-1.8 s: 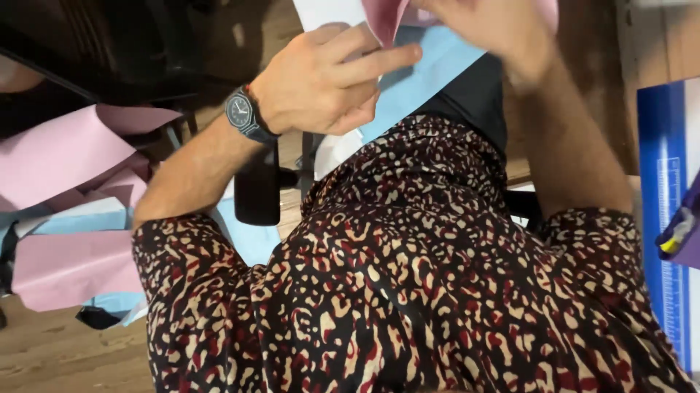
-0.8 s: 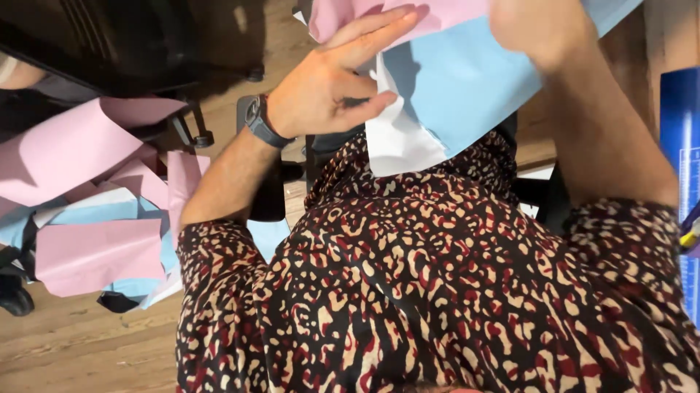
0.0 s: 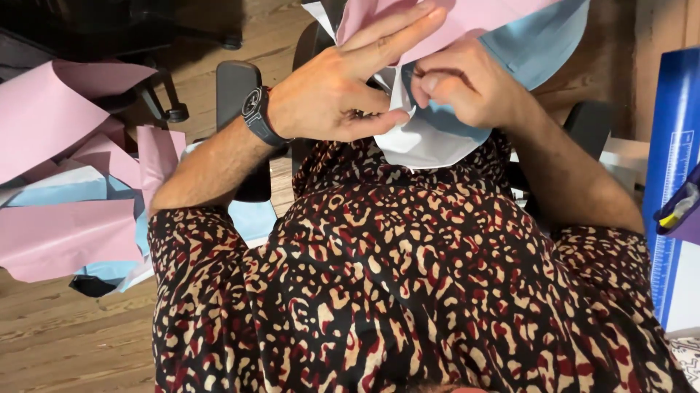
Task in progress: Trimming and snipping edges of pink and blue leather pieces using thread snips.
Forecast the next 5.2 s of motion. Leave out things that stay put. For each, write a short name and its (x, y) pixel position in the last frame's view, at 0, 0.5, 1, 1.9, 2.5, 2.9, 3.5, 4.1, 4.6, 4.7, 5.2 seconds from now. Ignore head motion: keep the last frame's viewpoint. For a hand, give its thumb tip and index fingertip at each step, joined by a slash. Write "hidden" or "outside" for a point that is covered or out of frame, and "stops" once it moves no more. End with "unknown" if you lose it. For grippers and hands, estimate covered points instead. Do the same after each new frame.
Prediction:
stitched pink, blue and white leather piece: (459, 33) (447, 38) (449, 42) (456, 41) (448, 78) (436, 74) (432, 62) (433, 69) (447, 42) stops
small metal thread snips: hidden (416, 79) (419, 77) (410, 76) (427, 9) (415, 6) outside (420, 2) (403, 32) (400, 37) (385, 64)
left hand: (396, 120)/(361, 115) (393, 122)/(353, 116) (393, 125)/(359, 118) (396, 129)/(364, 126) (388, 104)/(355, 97) (387, 89)/(343, 68) (369, 78)/(346, 67) (369, 78)/(365, 77) (366, 85)/(346, 88) (368, 88)/(348, 92) (372, 92)/(349, 97)
right hand: (435, 85)/(428, 99) (430, 78)/(425, 106) (434, 75)/(437, 104) (423, 78)/(432, 108) (399, 18)/(402, 0) (377, 13)/(395, 7) (378, 6)/(394, 0) (384, 26)/(392, 24) (416, 74)/(403, 83) (411, 70)/(401, 95) (399, 62)/(392, 84)

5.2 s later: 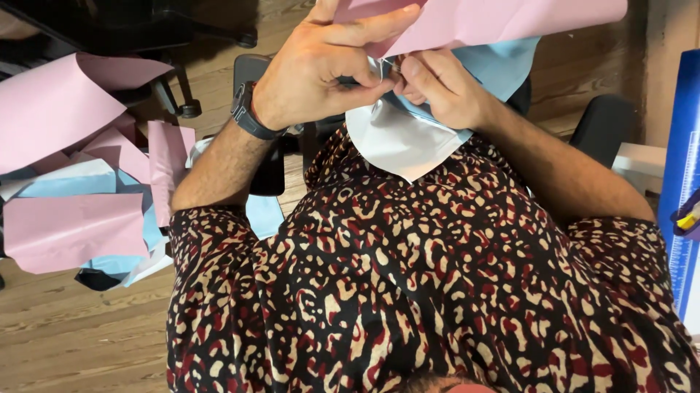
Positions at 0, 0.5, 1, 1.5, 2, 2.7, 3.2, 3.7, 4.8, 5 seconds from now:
stitched pink, blue and white leather piece: (459, 42) (455, 41) (458, 46) (455, 47) (454, 50) (422, 84) (420, 30) (397, 28) (432, 13) (433, 20)
small metal thread snips: (395, 63) (395, 67) (399, 76) (390, 75) (391, 81) (436, 35) hidden hidden (387, 53) (388, 60)
left hand: (381, 90)/(359, 93) (380, 89)/(360, 94) (376, 95)/(352, 92) (375, 98)/(350, 98) (378, 109)/(356, 103) (369, 93)/(355, 86) (312, 43)/(292, 54) (293, 7)/outside (332, 45)/outside (338, 54)/outside
right hand: (409, 61)/(401, 83) (409, 65)/(398, 78) (408, 83)/(408, 95) (399, 81)/(396, 81) (401, 86)/(393, 82) (395, 53)/outside unknown

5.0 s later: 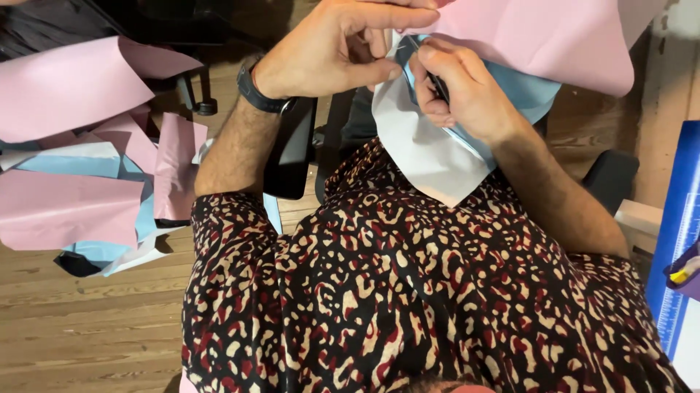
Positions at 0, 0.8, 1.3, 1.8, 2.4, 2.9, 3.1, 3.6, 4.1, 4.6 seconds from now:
stitched pink, blue and white leather piece: (487, 55) (492, 61) (496, 61) (497, 57) (492, 58) (493, 69) (494, 66) stops
small metal thread snips: (435, 82) (441, 85) (432, 76) (431, 74) (425, 53) (403, 96) (407, 87) (421, 61) (426, 59) (424, 55)
left hand: (391, 67)/(421, 18) (402, 74)/(437, 18) (402, 77)/(441, 16) (391, 81)/(443, 12) (391, 77)/(443, 8) (388, 53)/(424, 48) (386, 55)/(440, 28) (398, 75)/(451, 10) (402, 78)/(444, 19) (401, 77)/(435, 13)
right hand: (427, 48)/(422, 79) (435, 64)/(433, 91) (429, 52)/(425, 81) (430, 53)/(428, 81) (434, 59)/(428, 85) (403, 103)/(407, 113) (413, 92)/(417, 106) (427, 66)/(421, 88) (435, 60)/(426, 82) (438, 63)/(430, 76)

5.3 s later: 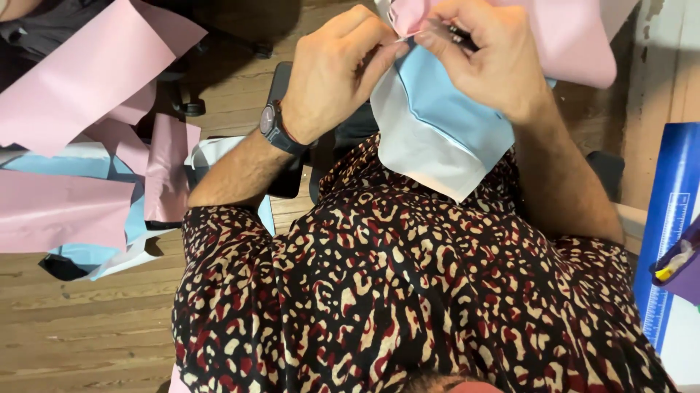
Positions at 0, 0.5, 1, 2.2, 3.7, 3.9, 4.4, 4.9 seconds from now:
stitched pink, blue and white leather piece: (448, 93) (449, 78) (480, 63) (476, 69) (440, 92) (442, 95) (465, 91) (509, 93)
small metal thread snips: (457, 35) hidden hidden hidden (463, 42) (460, 27) (480, 29) (541, 28)
left hand: (403, 49)/(384, 41) (394, 42)/(378, 42) (396, 46)/(385, 41) (389, 49)/(373, 50) (387, 46)/(374, 45) (386, 41)/(383, 28) (421, 33)/(416, 19) (460, 35)/(457, 19)
right hand: (424, 37)/(432, 32) (445, 35)/(444, 41) (417, 68)/(412, 62) (410, 70)/(409, 60) (429, 25)/(437, 23) (417, 18)/(426, 19) (465, 29)/(460, 24) (496, 28)/(507, 7)

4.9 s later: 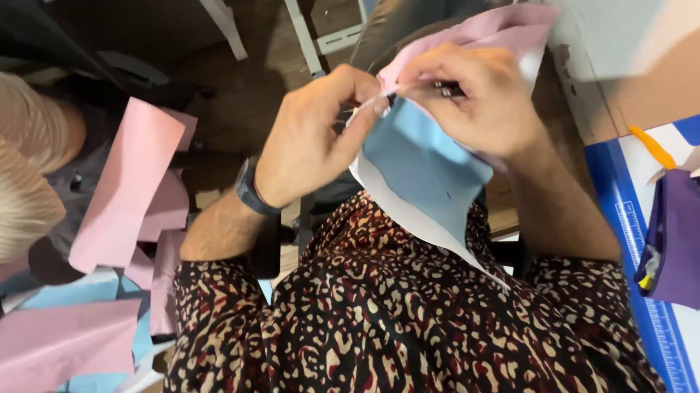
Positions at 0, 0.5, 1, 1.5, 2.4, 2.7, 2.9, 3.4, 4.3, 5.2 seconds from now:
stitched pink, blue and white leather piece: (432, 142) (416, 167) (431, 133) (438, 140) (441, 143) (443, 145) (441, 146) (440, 147) (411, 174) (439, 147)
small metal thread snips: (443, 88) (409, 96) (394, 142) (388, 146) (394, 148) (392, 147) (392, 147) (389, 147) (430, 121) (389, 137)
left hand: (378, 108)/(372, 96) (354, 128)/(349, 121) (366, 135)/(356, 127) (370, 142)/(360, 131) (372, 143)/(367, 130) (375, 145)/(368, 131) (375, 145)/(368, 131) (371, 143)/(367, 130) (362, 133)/(363, 119) (369, 136)/(364, 125)
right hand: (409, 93)/(411, 79) (374, 104)/(384, 97) (402, 143)/(394, 167) (401, 146)/(394, 173) (406, 150)/(403, 176) (406, 148)/(399, 175) (402, 150)/(399, 174) (397, 154)/(396, 171) (398, 115)/(406, 115) (395, 143)/(395, 166)

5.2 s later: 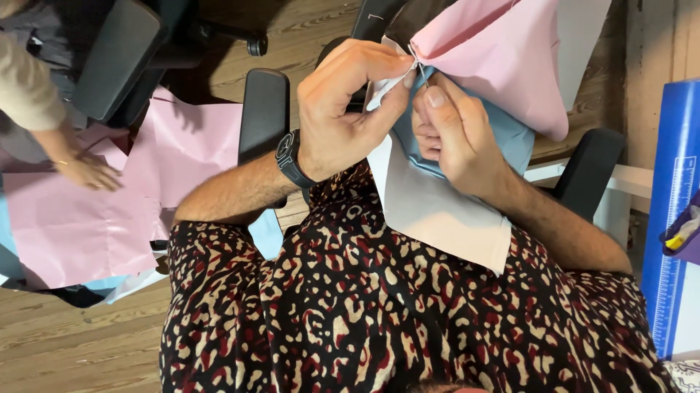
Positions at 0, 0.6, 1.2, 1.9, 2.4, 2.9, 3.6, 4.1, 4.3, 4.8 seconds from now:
stitched pink, blue and white leather piece: (492, 104) (495, 106) (493, 107) (493, 110) (496, 110) (443, 129) (496, 99) (499, 104) stops
small metal thread snips: (425, 83) (425, 82) (425, 85) (425, 87) (426, 84) (482, 88) (443, 89) (432, 78) stops
left hand: (403, 80)/(399, 65) (405, 82)/(402, 68) (406, 85)/(403, 73) (406, 86)/(403, 71) (402, 84)/(402, 68) (402, 79)/(403, 65) (405, 71)/(410, 51) stops
right hand: (433, 92)/(427, 121) (433, 94)/(430, 121) (433, 98)/(428, 129) (434, 98)/(431, 129) (436, 99)/(434, 126) (442, 69)/(454, 71) (451, 98)/(439, 127) (441, 89)/(431, 118) (443, 91)/(432, 119) (438, 92)/(433, 124)

